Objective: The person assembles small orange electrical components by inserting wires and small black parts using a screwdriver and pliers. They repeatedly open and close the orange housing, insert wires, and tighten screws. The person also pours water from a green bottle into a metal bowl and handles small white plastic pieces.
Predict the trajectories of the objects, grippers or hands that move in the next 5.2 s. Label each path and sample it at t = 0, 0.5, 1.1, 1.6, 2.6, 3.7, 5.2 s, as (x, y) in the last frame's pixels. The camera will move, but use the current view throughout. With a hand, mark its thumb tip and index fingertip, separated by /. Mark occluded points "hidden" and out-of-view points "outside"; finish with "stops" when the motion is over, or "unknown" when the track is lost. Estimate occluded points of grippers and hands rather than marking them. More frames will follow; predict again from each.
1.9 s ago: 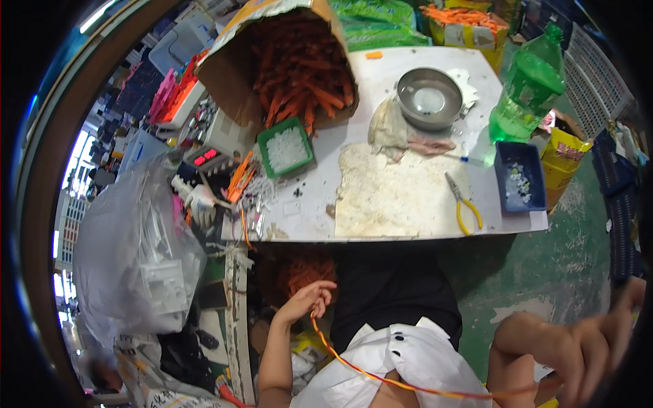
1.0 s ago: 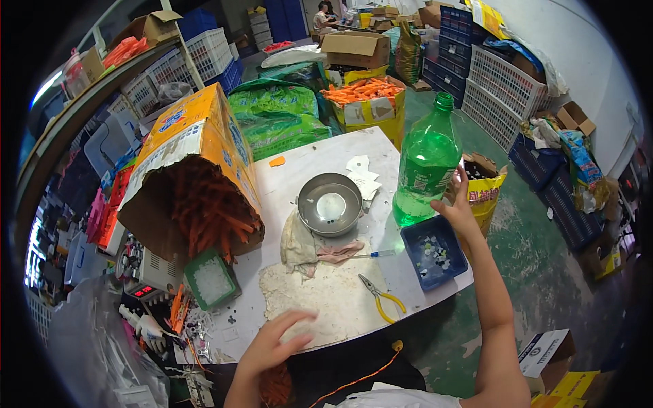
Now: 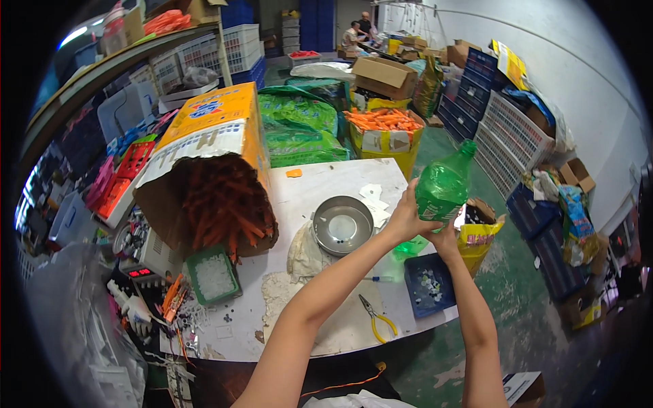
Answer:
green plastic bottle: (437, 196) (468, 177) (289, 288) (285, 289) (286, 289) (286, 289) (402, 299)
left hand: (438, 226)/(416, 175) (470, 238)/(419, 150) (308, 332)/(276, 278) (302, 331)/(261, 284) unknown
right hand: (417, 230)/(447, 197) (441, 239)/(479, 194) (290, 333)/(328, 277) (373, 235)/(382, 216) (377, 225)/(369, 229) (316, 316)/(331, 267) (410, 335)/(434, 292)

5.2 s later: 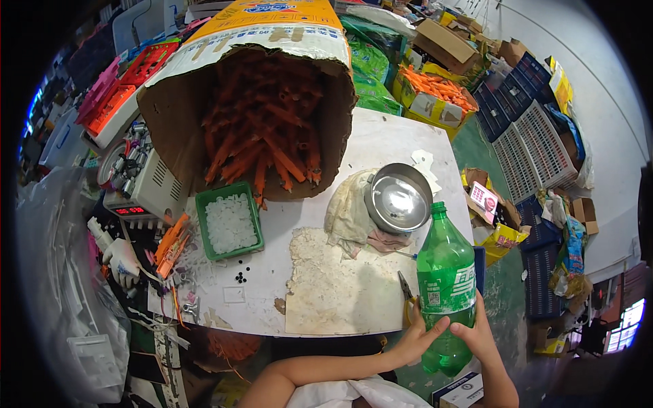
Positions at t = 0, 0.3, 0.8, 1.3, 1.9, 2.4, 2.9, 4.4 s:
green plastic bottle: (446, 288) (444, 287) (443, 288) (445, 287) (446, 287) (444, 287) (445, 286) (512, 181)
right hand: (449, 328)/(470, 286) (449, 325)/(468, 283) (450, 321)/(467, 283) (452, 322)/(469, 282) (452, 322)/(470, 283) (451, 321)/(469, 282) (450, 321)/(468, 281) (477, 206)/(509, 183)

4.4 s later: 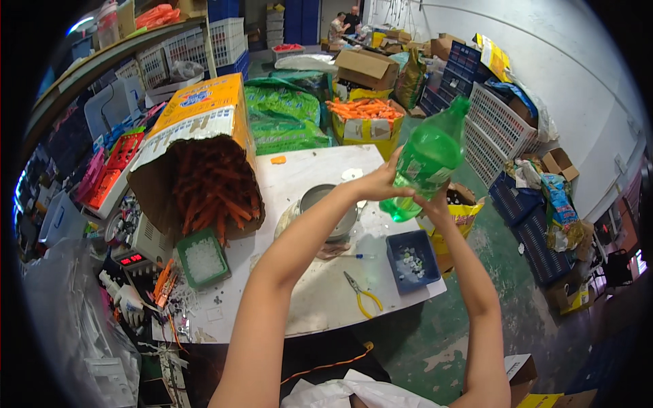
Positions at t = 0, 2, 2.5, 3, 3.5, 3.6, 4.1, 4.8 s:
green plastic bottle: (426, 162) (419, 184) stops
twisted red and yellow wire with connector: (326, 366) (326, 366) (326, 366) (319, 379) (316, 384) (309, 379) (315, 378) (318, 378)
orange plastic housing: hidden hidden hidden (271, 274) (313, 321) (314, 322) (314, 318) (310, 300)
left hand: (412, 196)/(403, 142) (221, 272)/(220, 262) (243, 199)/(245, 192) (259, 275)/(264, 265) (303, 324)/(310, 311) (304, 325)/(310, 314) (303, 319)/(308, 307) (315, 309)/(314, 293)
right hand: (410, 197)/(439, 167) outside (391, 352)/(391, 352) (376, 333)/(374, 334) (347, 351)/(352, 342) (333, 344)/(342, 332) (323, 330)/(335, 324) (331, 333)/(338, 327)

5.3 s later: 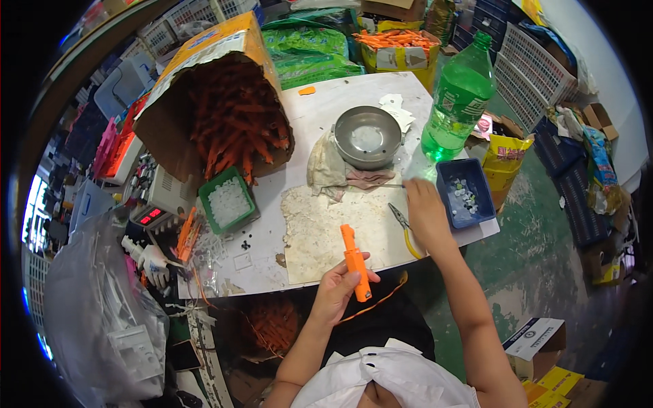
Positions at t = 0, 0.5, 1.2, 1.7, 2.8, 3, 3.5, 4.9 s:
orange plastic housing: (355, 263) (343, 273) (349, 275) (353, 276) (345, 263) (339, 260) (344, 262) (323, 266)
small blue-handled screwdriver: (400, 186) (378, 249) (386, 253) (392, 258) (380, 271) (381, 280) (382, 281) (382, 247)
left hand: (357, 273)/(365, 256) (350, 286)/(352, 264) (350, 289)/(354, 267) (356, 292)/(359, 271) (350, 276)/(352, 257) (342, 269)/(349, 253) (350, 273)/(354, 257) (333, 271)/(328, 250)
right hand: (414, 202)/(410, 189) (391, 256)/(387, 246) (398, 261)/(392, 253) (403, 267)/(394, 252) (395, 279)/(386, 270) (391, 286)/(383, 277) (392, 288)/(387, 281) (384, 256)/(382, 242)

